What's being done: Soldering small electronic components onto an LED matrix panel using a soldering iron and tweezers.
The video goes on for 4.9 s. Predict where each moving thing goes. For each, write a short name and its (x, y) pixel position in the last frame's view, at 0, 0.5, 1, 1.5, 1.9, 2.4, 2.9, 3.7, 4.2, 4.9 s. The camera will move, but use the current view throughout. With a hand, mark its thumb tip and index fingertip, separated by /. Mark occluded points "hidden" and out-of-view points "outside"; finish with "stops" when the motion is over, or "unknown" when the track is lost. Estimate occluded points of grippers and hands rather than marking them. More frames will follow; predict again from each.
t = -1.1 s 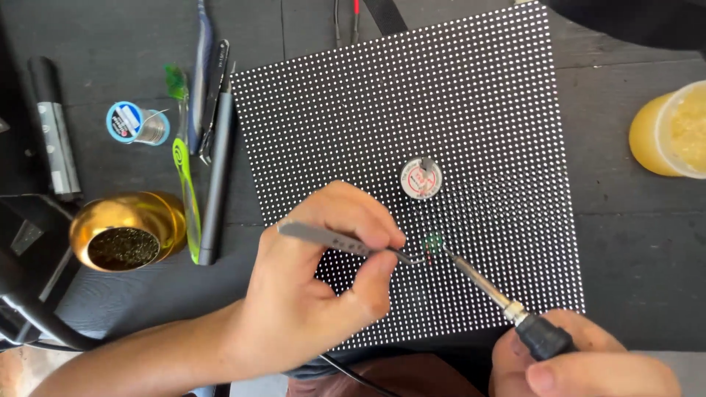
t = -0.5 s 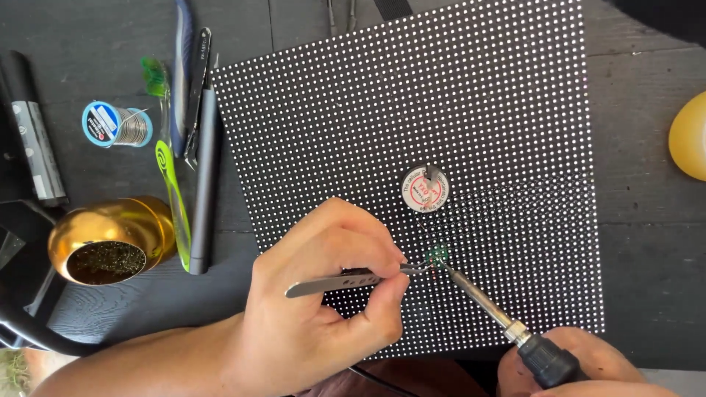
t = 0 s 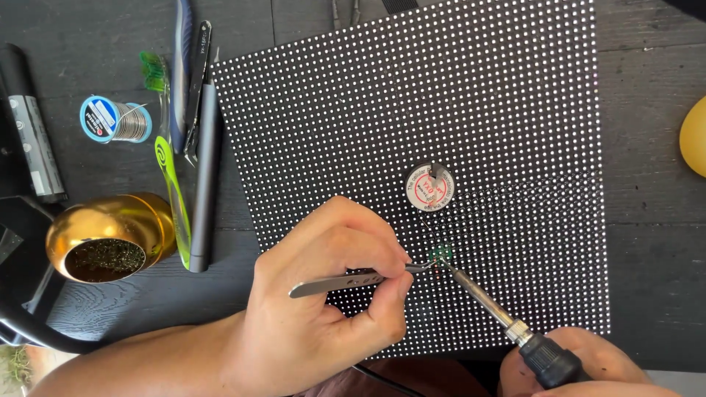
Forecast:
left hand: (404, 271)/(396, 271) (406, 267)/(399, 270) (407, 266)/(404, 272) (405, 264)/(402, 274) (402, 261)/(399, 274) (402, 261)/(399, 275) (402, 261)/(399, 273) (409, 265)/(406, 277) (412, 268)/(409, 279) (414, 269)/(412, 279)

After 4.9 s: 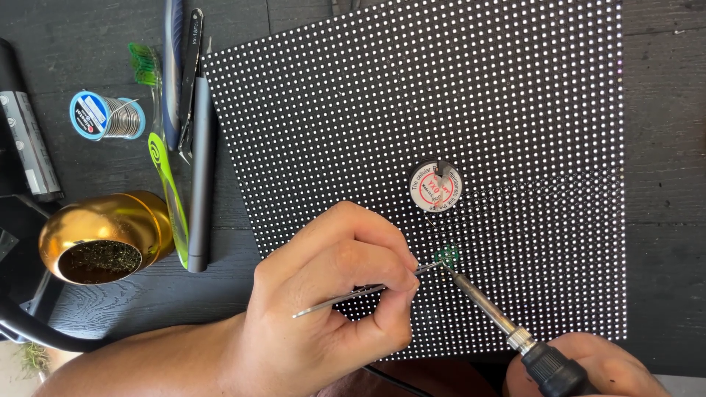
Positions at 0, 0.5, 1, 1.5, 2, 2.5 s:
soldering iron with black handle: (521, 341) (522, 341) (521, 341) (528, 344) (532, 345) (529, 354)
right hand: (556, 379)/(617, 382) (544, 375)/(610, 380) (563, 377)/(618, 381) (540, 374)/(604, 389) (539, 366)/(567, 373) (542, 381)/(517, 381)

